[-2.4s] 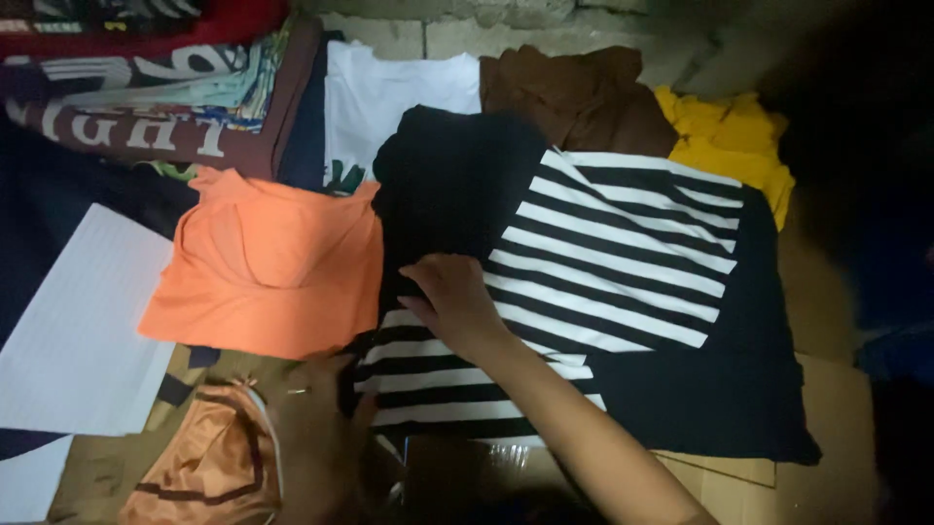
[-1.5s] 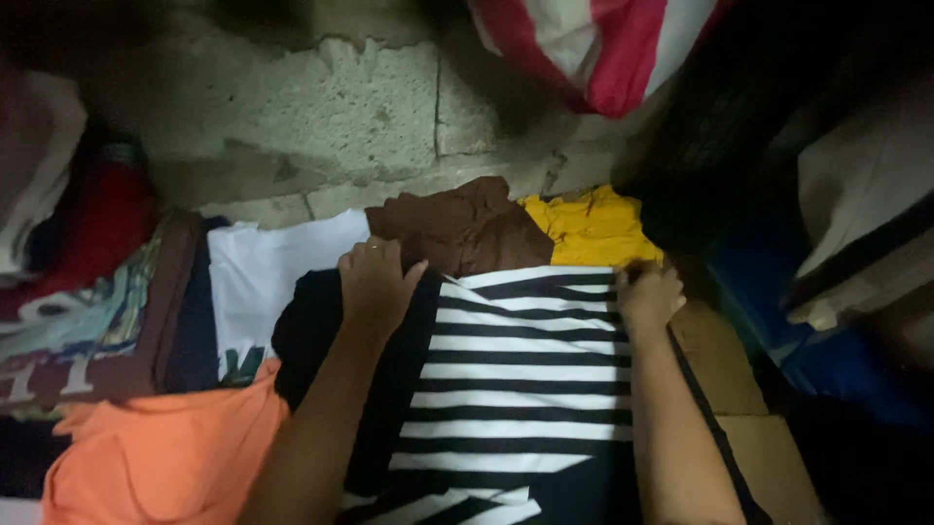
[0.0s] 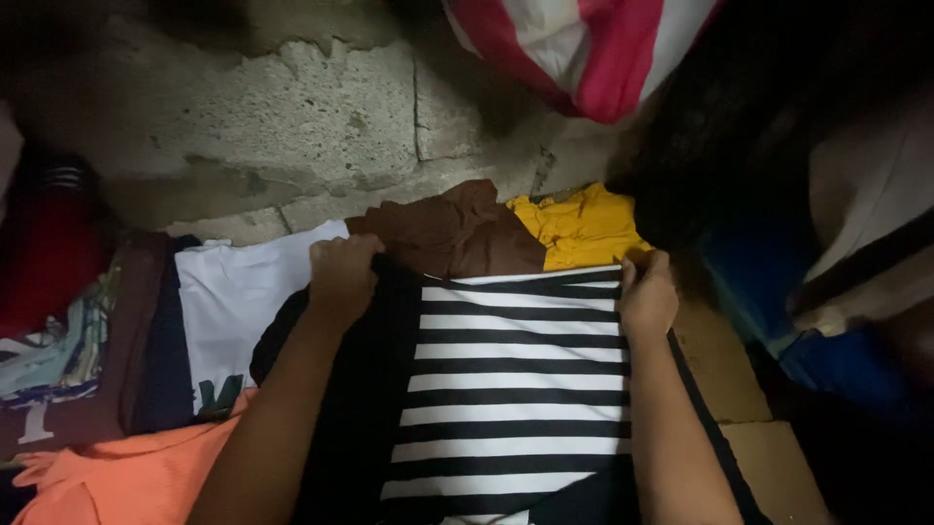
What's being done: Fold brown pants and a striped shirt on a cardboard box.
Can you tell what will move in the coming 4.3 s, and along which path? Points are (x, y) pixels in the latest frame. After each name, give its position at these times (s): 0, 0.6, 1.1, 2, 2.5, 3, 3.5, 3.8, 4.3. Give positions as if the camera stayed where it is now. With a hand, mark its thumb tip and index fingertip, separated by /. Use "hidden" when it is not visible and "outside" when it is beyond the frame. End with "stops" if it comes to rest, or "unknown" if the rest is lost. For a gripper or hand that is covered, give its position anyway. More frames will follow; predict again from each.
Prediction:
black and white striped shirt: (504, 408) (504, 420) (516, 485) (516, 520) outside (514, 506) (516, 510) (518, 513) (518, 518)
left hand: (367, 272)/(378, 253) (379, 284)/(376, 266) (378, 477)/(377, 478) (371, 470)/(351, 440) outside (361, 452)/(324, 470) (248, 419)/(260, 429) (244, 443)/(211, 423) (317, 493)/(293, 508)
right hand: (628, 262)/(648, 258) (631, 284)/(631, 268) (717, 393)/(715, 384) (607, 416)/(612, 395) (561, 434)/(563, 412) (559, 437)/(559, 414) (560, 437)/(559, 412) (559, 433)/(560, 412) outside/(433, 522)

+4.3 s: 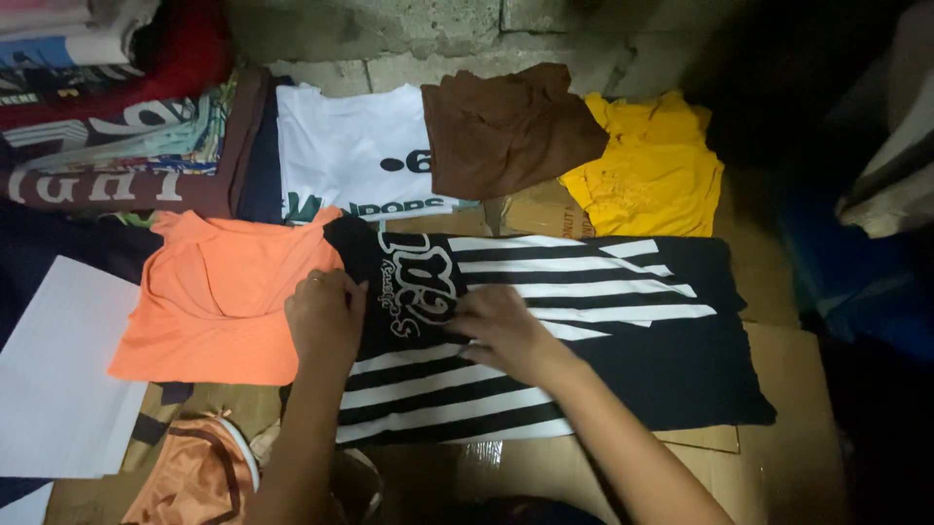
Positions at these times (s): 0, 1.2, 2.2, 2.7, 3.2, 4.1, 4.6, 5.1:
black and white striped shirt: (525, 338) (522, 333) (513, 334) (510, 339) (505, 321) (532, 337) (532, 330) (514, 331)
left hand: (367, 286)/(348, 292) (338, 217)/(317, 201) (450, 321)/(438, 276) (469, 326)/(454, 275) (615, 359)/(601, 295) (662, 370)/(651, 298) (658, 371)/(651, 303) (681, 367)/(675, 299)
right hand: (467, 350)/(455, 325) (455, 361)/(457, 346) (705, 233)/(722, 234) (720, 273)/(784, 278) (694, 294)/(738, 312) (768, 294)/(778, 298) (730, 246)/(772, 235) (724, 312)/(781, 312)

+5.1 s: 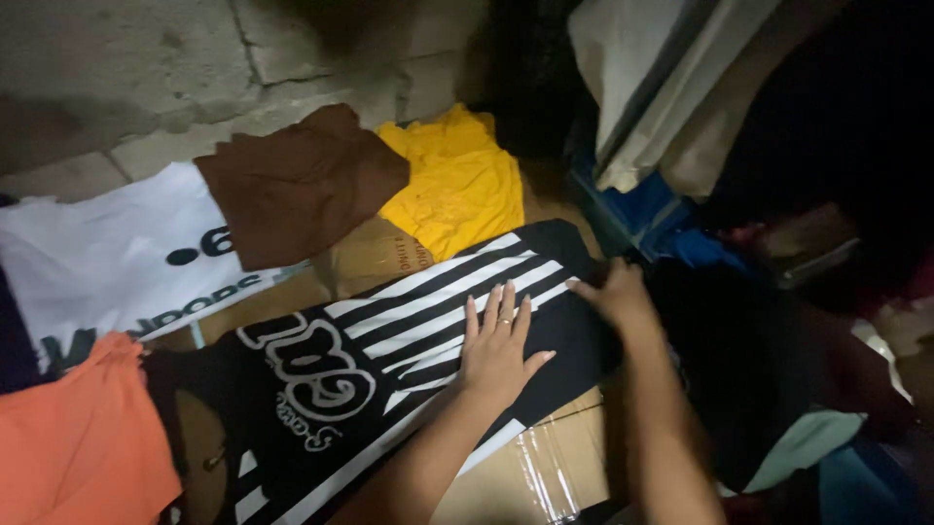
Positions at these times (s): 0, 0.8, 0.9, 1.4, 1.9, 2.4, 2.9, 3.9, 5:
black and white striped shirt: (401, 376) (410, 361) (409, 363) (408, 372) (363, 404) (366, 404) (360, 414) (369, 414) (472, 362)
left hand: (550, 353)/(525, 296) (546, 349)/(526, 294) (546, 349)/(524, 292) (548, 347)/(518, 289) (323, 364)/(370, 336) (384, 349)/(360, 319) (398, 357)/(359, 314) (414, 366)/(350, 324) (506, 366)/(457, 315)
right hand: (571, 287)/(610, 272) (585, 263)/(621, 265) (564, 276)/(612, 265) (572, 261)/(571, 263) (378, 404)/(377, 333) (411, 459)/(401, 415) (409, 345)/(402, 301) (472, 321)/(503, 301) (568, 288)/(553, 280)

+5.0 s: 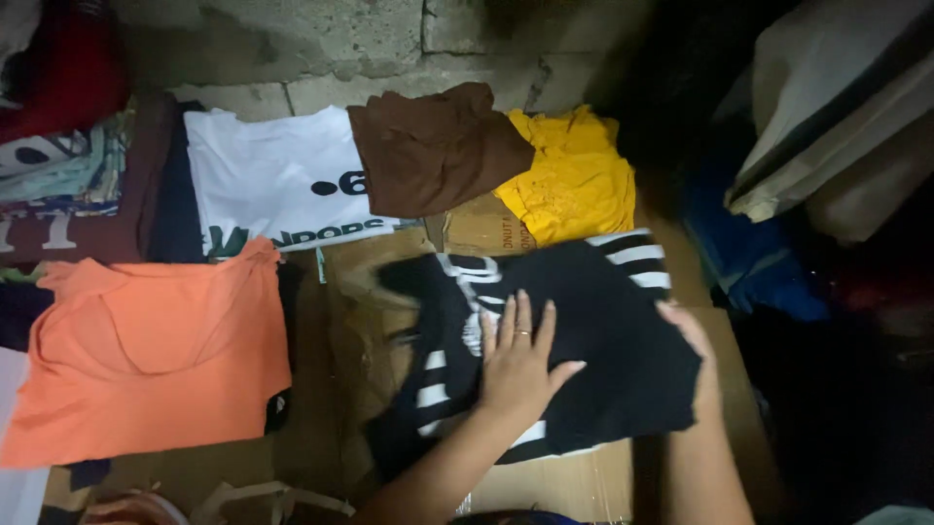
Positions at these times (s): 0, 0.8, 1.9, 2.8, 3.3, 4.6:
black and white striped shirt: (540, 350) (462, 378) (479, 377) (473, 377) (472, 376) (494, 330)
left hand: (577, 360)/(539, 301) (419, 334)/(415, 314) (409, 277)/(391, 278) (389, 267)/(394, 263) (502, 290)/(491, 261) (490, 344)/(481, 291)
right hand: (652, 303)/(636, 293) (446, 363)/(450, 295) (474, 268)/(476, 266) (497, 282)/(524, 257) (515, 406)/(550, 385) (512, 296)/(522, 253)

